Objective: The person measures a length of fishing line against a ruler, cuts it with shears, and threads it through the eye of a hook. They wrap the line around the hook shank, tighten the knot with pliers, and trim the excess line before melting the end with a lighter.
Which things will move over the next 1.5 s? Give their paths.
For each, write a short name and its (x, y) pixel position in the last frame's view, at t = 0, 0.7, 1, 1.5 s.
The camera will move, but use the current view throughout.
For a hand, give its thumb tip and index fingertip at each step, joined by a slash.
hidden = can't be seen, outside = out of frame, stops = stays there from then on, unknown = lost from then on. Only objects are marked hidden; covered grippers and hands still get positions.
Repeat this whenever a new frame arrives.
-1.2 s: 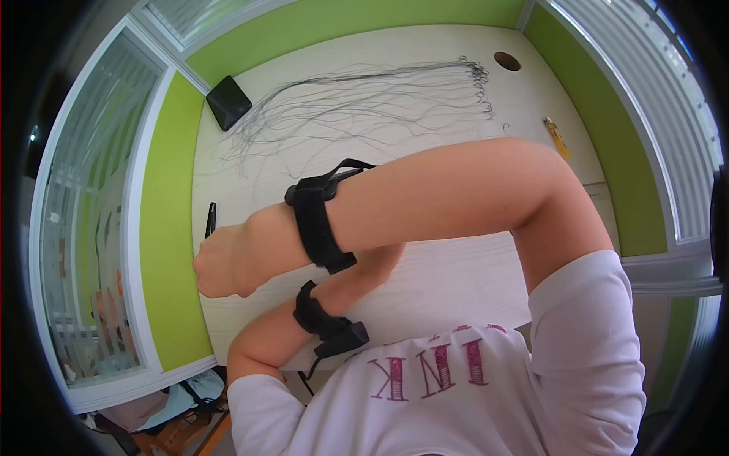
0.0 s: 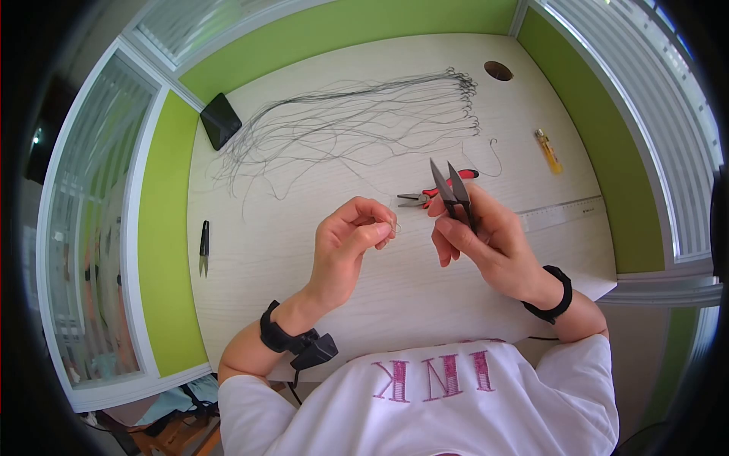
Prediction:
black thread shears: (454, 196) (459, 242) (458, 236) (465, 228)
small fishing hook with line: (394, 227) (411, 239) stops
left hand: (382, 227)/(386, 225) (405, 244)/(408, 235) (407, 244)/(408, 233) (414, 245)/(410, 240)
right hand: (445, 223)/(443, 227) (431, 247)/(423, 234) (429, 250)/(425, 231) (428, 237)/(424, 229)

